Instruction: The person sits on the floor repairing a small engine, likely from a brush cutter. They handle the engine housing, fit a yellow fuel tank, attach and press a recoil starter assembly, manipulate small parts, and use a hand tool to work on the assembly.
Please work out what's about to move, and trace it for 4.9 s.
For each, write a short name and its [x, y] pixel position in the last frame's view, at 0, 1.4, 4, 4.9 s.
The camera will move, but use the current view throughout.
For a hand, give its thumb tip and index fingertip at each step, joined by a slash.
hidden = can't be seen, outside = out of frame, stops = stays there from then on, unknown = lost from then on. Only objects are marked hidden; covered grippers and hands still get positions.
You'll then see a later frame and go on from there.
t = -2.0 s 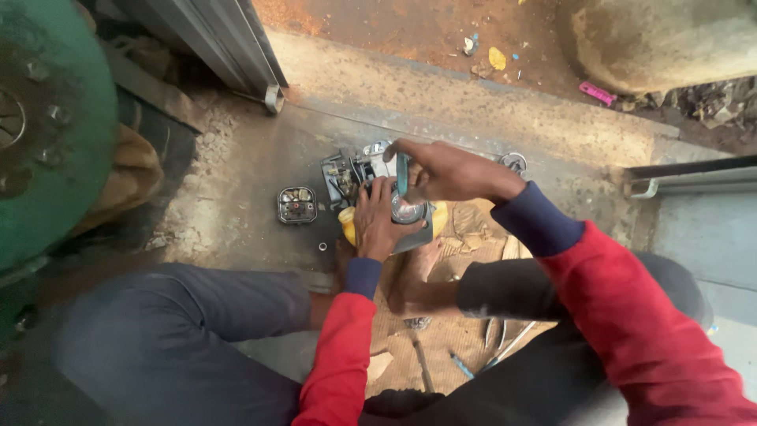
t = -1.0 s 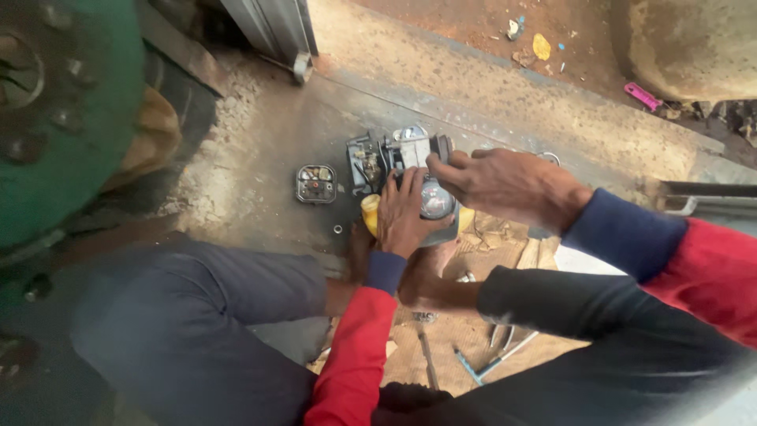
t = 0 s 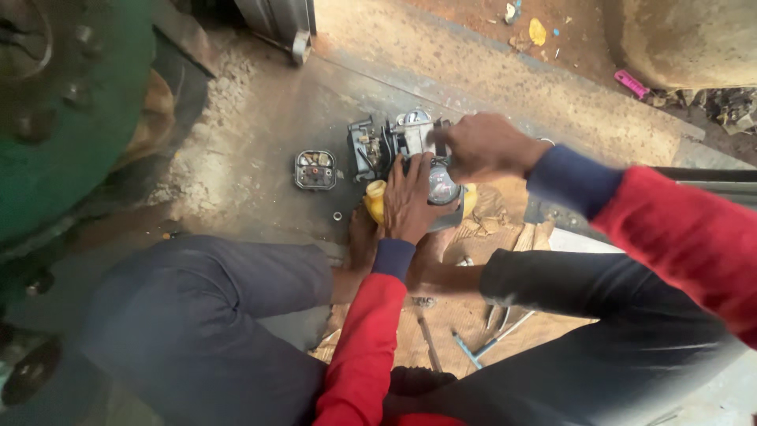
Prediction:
teal T-handle wrench: hidden [520, 210] [456, 195] [482, 183]
left hand: [459, 203]/[427, 155] [447, 223]/[439, 157] [412, 172]/[418, 130] [449, 218]/[435, 158]
right hand: [457, 167]/[435, 150] [501, 218]/[494, 207] [440, 214]/[451, 173] [480, 198]/[492, 172]

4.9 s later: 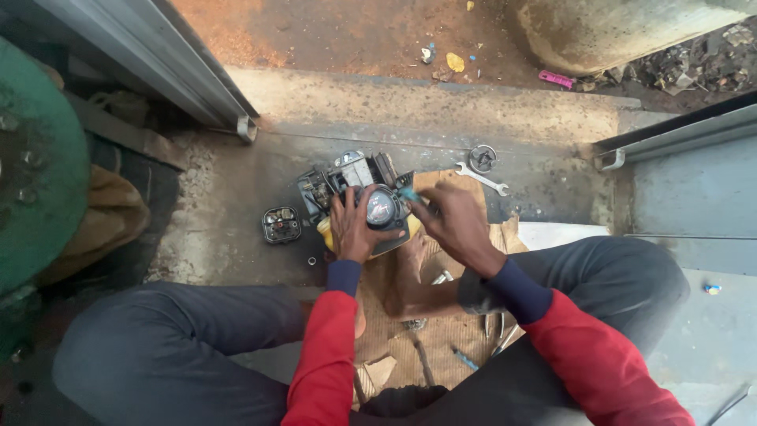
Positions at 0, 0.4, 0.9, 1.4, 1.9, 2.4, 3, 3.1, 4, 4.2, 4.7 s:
teal T-handle wrench: [409, 195] [421, 213] [409, 226] [414, 197] [416, 222] [411, 208] [416, 201] [424, 206] [400, 234] [394, 222] [390, 202]
right hand: [411, 208]/[416, 184] [408, 214]/[409, 192] [408, 229]/[402, 211] [414, 208]/[421, 186] [411, 224]/[404, 208] [412, 218]/[413, 202] [410, 209]/[412, 186] [417, 208]/[414, 194] [403, 242]/[388, 243] [405, 234]/[383, 237] [386, 215]/[382, 203]

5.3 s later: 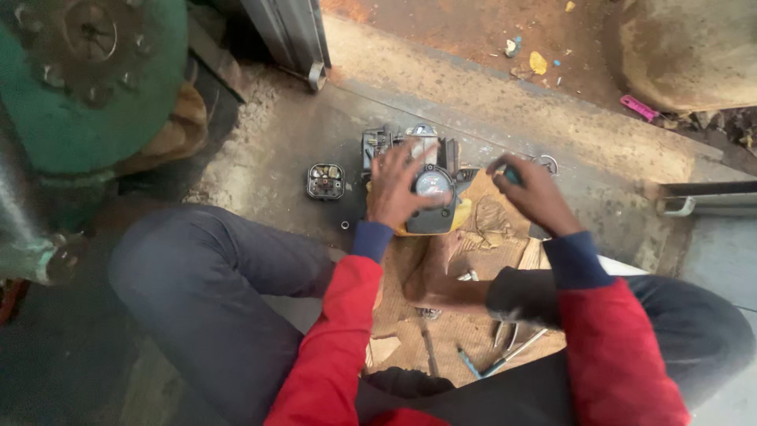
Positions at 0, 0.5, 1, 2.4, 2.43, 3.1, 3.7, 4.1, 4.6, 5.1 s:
teal T-handle wrench: [511, 175] [468, 239] [469, 232] stops
left hand: [434, 195]/[423, 146] [329, 171]/[321, 167] [427, 133]/[424, 114] [441, 183]/[437, 171] stops
right hand: [496, 180]/[493, 172] [459, 221]/[462, 208] [477, 161]/[479, 139] [460, 204]/[457, 199] [461, 204]/[458, 199] [457, 199]/[454, 197] [465, 200]/[457, 196] [457, 194]/[461, 201] [454, 193]/[457, 204] [464, 201]/[458, 197]

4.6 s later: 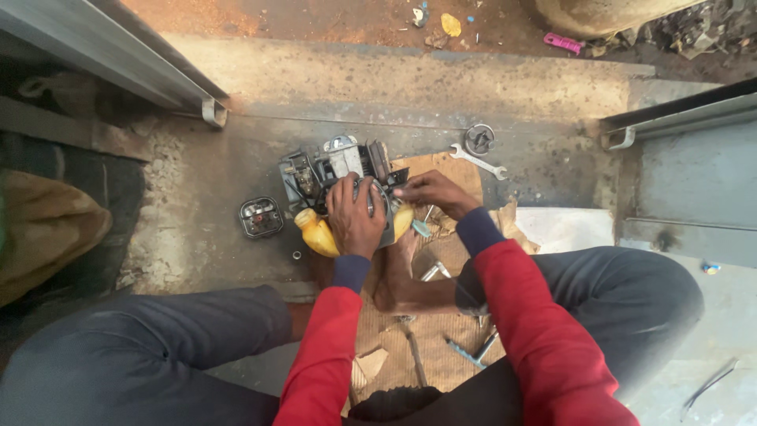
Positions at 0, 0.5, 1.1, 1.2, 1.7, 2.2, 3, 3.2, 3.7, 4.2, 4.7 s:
left hand: [374, 190]/[368, 178] [375, 189]/[369, 178] [375, 190]/[369, 178] [376, 190]/[370, 179] [376, 189]/[370, 178] [376, 189]/[369, 178] [377, 189]/[369, 177] [377, 190]/[371, 178] [378, 188]/[371, 177] [281, 144]/[273, 153] [295, 150]/[304, 145]
right hand: [395, 193]/[403, 202] [407, 198]/[402, 194] [407, 202]/[399, 195] [404, 200]/[399, 195] [401, 200]/[398, 199] [399, 200]/[396, 196] [395, 191]/[405, 201] [393, 190]/[414, 207] [394, 187]/[405, 200] [398, 134]/[406, 132] [384, 154]/[398, 145]

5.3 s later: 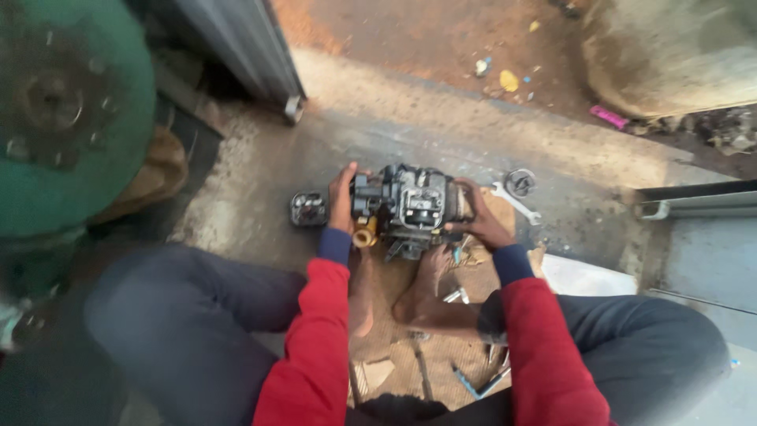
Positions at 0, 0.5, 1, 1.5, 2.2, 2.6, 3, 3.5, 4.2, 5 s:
small engine with yellow fuel tank: [406, 209] [409, 206] [408, 204] [421, 214] [405, 204] stops
square metal valve cover: [309, 208] [310, 209] [292, 152] [390, 195] [477, 215] [358, 206] [334, 207] [339, 210] stops
left hand: [351, 163]/[367, 167] [318, 220]/[313, 183] [325, 165]/[277, 130] [406, 215]/[376, 160] [442, 218]/[491, 185] [381, 238]/[322, 164] [367, 234]/[307, 177] [371, 227]/[321, 178] [354, 218]/[330, 188] [361, 222]/[331, 191]
right hand: [444, 231]/[455, 180] [452, 222]/[452, 177] [462, 202]/[449, 174] [467, 195]/[460, 186] [462, 185]/[441, 170] [448, 189]/[433, 176] [442, 191]/[434, 181] [445, 195]/[440, 183] [427, 201]/[426, 190] [421, 205]/[420, 197]

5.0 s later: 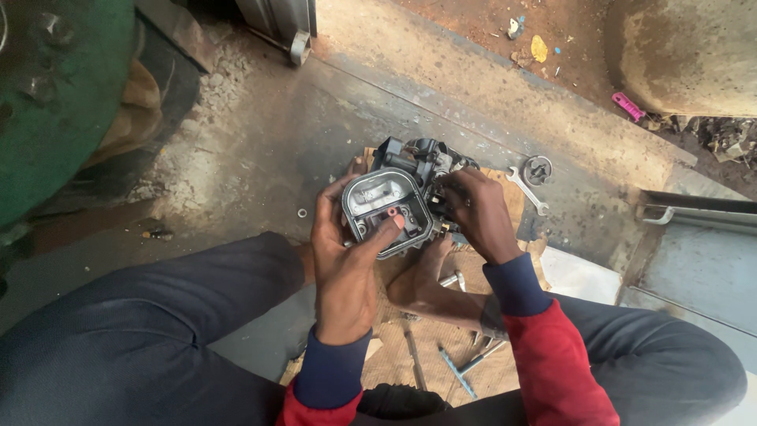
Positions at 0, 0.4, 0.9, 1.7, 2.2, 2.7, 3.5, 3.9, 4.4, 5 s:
square metal valve cover: [387, 213] [386, 214] [388, 214] [389, 215] [453, 229] [450, 236] [452, 185] [451, 192] stops
left hand: [398, 221]/[361, 176] [397, 223]/[360, 177] [400, 224]/[364, 180] [401, 226]/[366, 180] [459, 287]/[435, 184] [440, 224]/[429, 188] [446, 221]/[428, 167] [439, 224]/[427, 173] [440, 220]/[427, 167] [429, 221]/[430, 168]
right hand: [447, 192]/[446, 183] [451, 192]/[449, 180] [447, 195]/[445, 184] [450, 192]/[446, 182] [507, 220]/[493, 219] [466, 277]/[482, 223] [474, 201]/[472, 191] [470, 206]/[471, 208] [467, 211]/[467, 208] [460, 213]/[471, 221]

